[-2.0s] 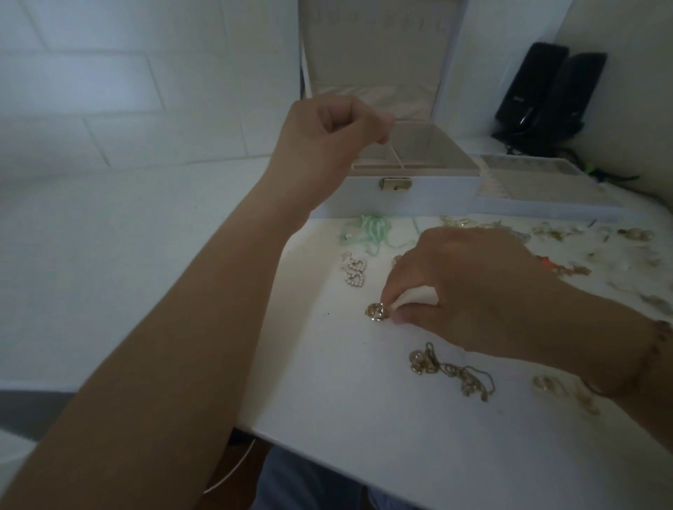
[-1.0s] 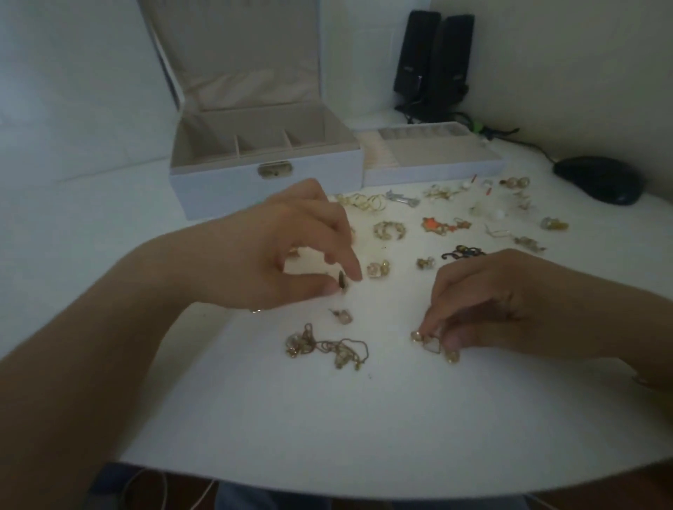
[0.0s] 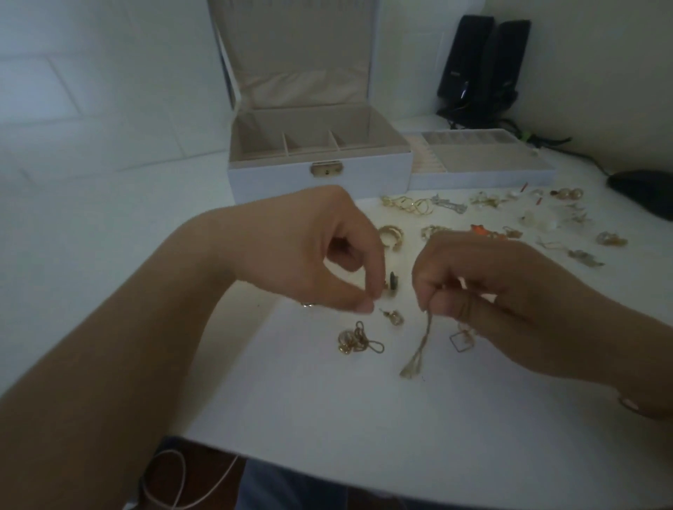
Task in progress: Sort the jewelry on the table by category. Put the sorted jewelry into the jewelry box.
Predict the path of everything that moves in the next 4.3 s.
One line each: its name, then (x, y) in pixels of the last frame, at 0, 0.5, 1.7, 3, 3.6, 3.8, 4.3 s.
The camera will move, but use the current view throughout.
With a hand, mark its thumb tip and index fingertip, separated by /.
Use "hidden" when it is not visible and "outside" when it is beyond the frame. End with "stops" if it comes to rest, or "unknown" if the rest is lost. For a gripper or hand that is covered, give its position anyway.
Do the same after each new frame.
white jewelry box: (319, 149) (319, 149) (319, 149) (319, 149) (307, 156) (295, 149) (299, 157)
gold chain necklace: (420, 347) (427, 309) (606, 268) (615, 315) hidden hidden hidden
round gold drop earrings: (356, 340) (372, 344) (343, 335) (343, 335) hidden hidden hidden
mint green ribbon necklace: (303, 213) (303, 213) (303, 213) (303, 213) (303, 213) (303, 213) (298, 236)
left hand: (380, 307)/(382, 297) (384, 357)/(375, 329) (425, 295)/(431, 266) (262, 212)/(279, 209) (229, 179)/(244, 176) (223, 168)/(232, 165) (172, 113)/(200, 124)
right hand: (421, 292)/(425, 311) (444, 253)/(431, 268) (589, 196)/(579, 196) (517, 224)/(508, 206) (395, 168)/(385, 166) (359, 149)/(354, 144) (314, 231)/(294, 224)

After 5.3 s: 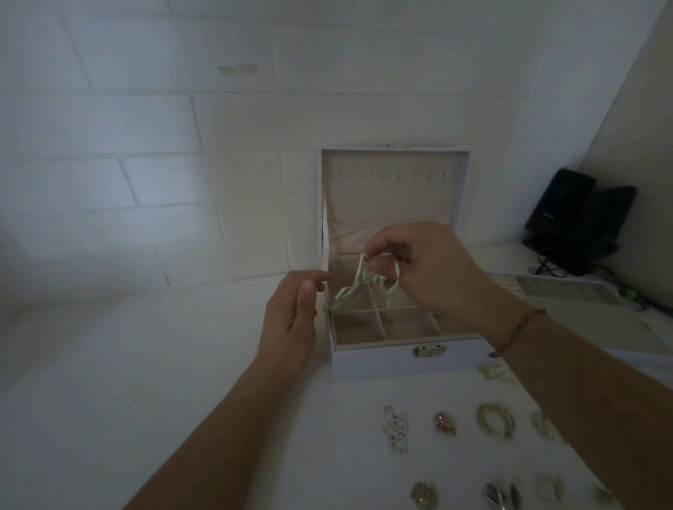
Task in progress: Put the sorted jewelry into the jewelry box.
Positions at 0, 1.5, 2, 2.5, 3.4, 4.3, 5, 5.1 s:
mint green ribbon necklace: (363, 280) (357, 331) stops
gold link earrings: (496, 371) (496, 371) (496, 371) (511, 359) (410, 333) stops
left hand: (302, 277)/(328, 277) (337, 303)/(349, 292) (382, 343)/(382, 316) (375, 335)/(378, 311) (380, 346)/(371, 333) (378, 341)/(375, 311) (380, 339)/(370, 307) (377, 339)/(368, 306)
right hand: (367, 263)/(360, 259) (402, 298)/(360, 283) (522, 381)/(513, 348) (498, 369)/(490, 352) (476, 287)/(472, 286) (578, 397)/(570, 370) (616, 405)/(599, 367) (608, 400)/(594, 366)

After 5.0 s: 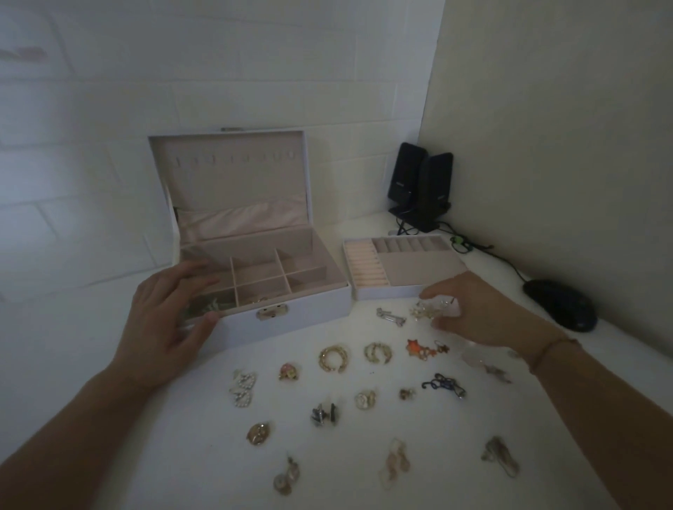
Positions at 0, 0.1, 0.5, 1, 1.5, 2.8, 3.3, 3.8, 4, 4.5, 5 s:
gold and pearl earrings: (426, 311) (426, 311) (420, 315) (421, 306) (312, 255) (297, 286) stops
left hand: (218, 308)/(216, 282) (216, 309)/(214, 282) (215, 310)/(214, 282) (213, 308)/(214, 282) (213, 308)/(215, 286) (227, 304)/(224, 294) (298, 329)/(304, 319) (302, 358)/(311, 341) (310, 361)/(316, 345) (301, 354)/(308, 340) (296, 352)/(297, 353)
right hand: (428, 325)/(418, 298) (424, 322)/(416, 298) (419, 312)/(411, 301) (416, 303)/(407, 298) (312, 250)/(305, 242) (481, 253)/(471, 244) (493, 287)/(483, 281) (419, 323)/(407, 317) (394, 339)/(382, 329) (410, 340)/(396, 321) (430, 329)/(418, 326)

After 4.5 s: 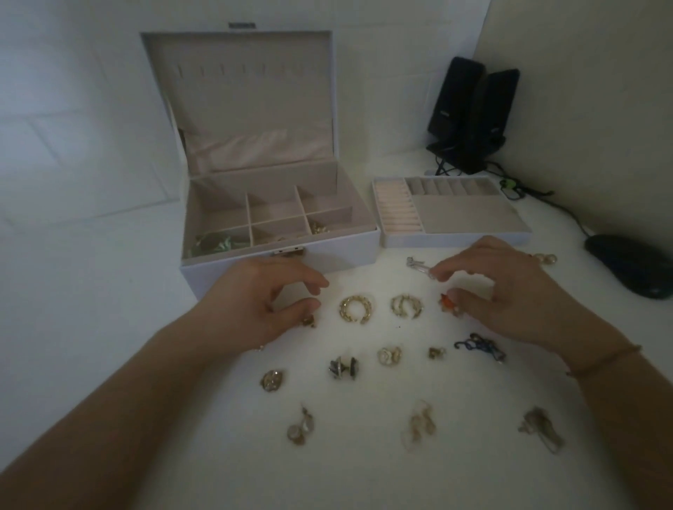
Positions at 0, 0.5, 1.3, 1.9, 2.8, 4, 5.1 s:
small pale dangle earrings: (549, 285) (549, 285) (549, 285) (549, 285) (556, 287) (527, 191) hidden
left hand: (320, 302)/(329, 287) (315, 299)/(317, 300) (256, 248)/(262, 252) (348, 333)/(362, 310) (388, 337)/(389, 321) (277, 239)/(281, 234) (254, 230)/(261, 226)
right hand: (446, 294)/(432, 272) (471, 284)/(458, 279) (464, 302)/(458, 300) (611, 245)/(600, 237) (566, 291)/(572, 279) (516, 190)/(511, 180) (328, 170)/(319, 168)

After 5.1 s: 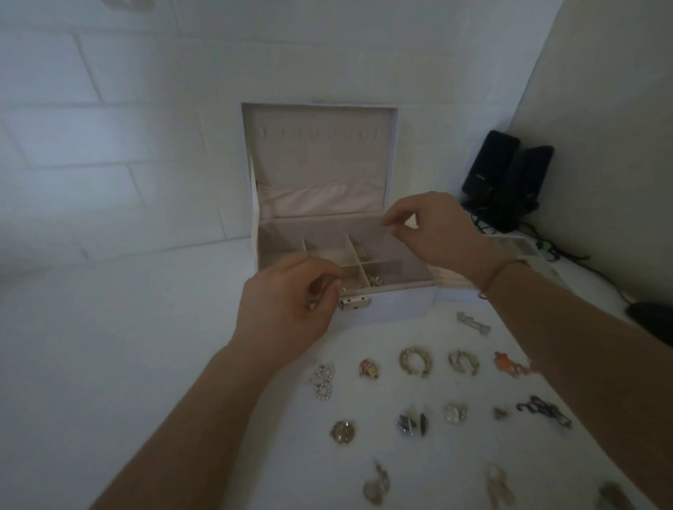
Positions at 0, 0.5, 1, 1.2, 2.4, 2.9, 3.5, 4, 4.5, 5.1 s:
large gold hoop earrings: (415, 361) (415, 361) (415, 361) (418, 359) (337, 252) (328, 255) stops
textured gold hoop earrings: (463, 362) (463, 362) (463, 362) (463, 362) (463, 362) (463, 362) (455, 360) (445, 345) (341, 250) (342, 257)
left hand: (333, 280)/(339, 276) (355, 354)/(387, 345) (408, 368)/(412, 359) (403, 372)/(417, 369) (337, 244)/(334, 247) (329, 242)/(323, 242) (288, 240)/(290, 245) (287, 239)/(287, 243) (281, 236)/(278, 242) (311, 239)/(313, 245)
right hand: (391, 225)/(382, 223) (482, 333)/(467, 330) (565, 345)/(557, 335) (560, 344)/(554, 334) (506, 370)/(492, 360) (478, 355)/(471, 344) (446, 348)/(474, 355) (439, 344)/(458, 350) (338, 246)/(340, 247) (399, 232)/(393, 230)

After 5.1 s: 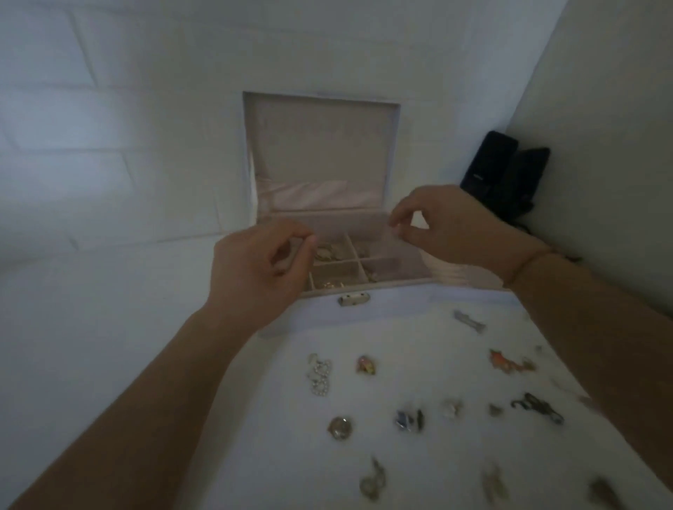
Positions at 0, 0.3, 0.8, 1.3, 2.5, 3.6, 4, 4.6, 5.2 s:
black snake earrings: (537, 407) (537, 407) (521, 407) (527, 402) (293, 228) (300, 262) (300, 262) (300, 262) hidden
orange star earrings: (509, 363) (509, 363) (509, 363) (509, 363) (509, 363) (509, 363) (498, 359) (487, 324) (396, 240)
left hand: (308, 233)/(309, 239) (410, 331)/(411, 331) (334, 269)/(336, 265) (280, 246)/(286, 234) (225, 234)/(221, 210) (368, 301)/(366, 285) (368, 297)/(366, 284) (365, 287)/(365, 285) (308, 260)/(317, 236)
right hand: (395, 229)/(389, 227) (539, 332)/(533, 331) (513, 394)/(526, 398) (521, 387)/(530, 393) (300, 230)/(296, 231) (503, 375)/(496, 342) (487, 362)/(484, 355) (475, 324)/(484, 319) (389, 246)/(392, 238)

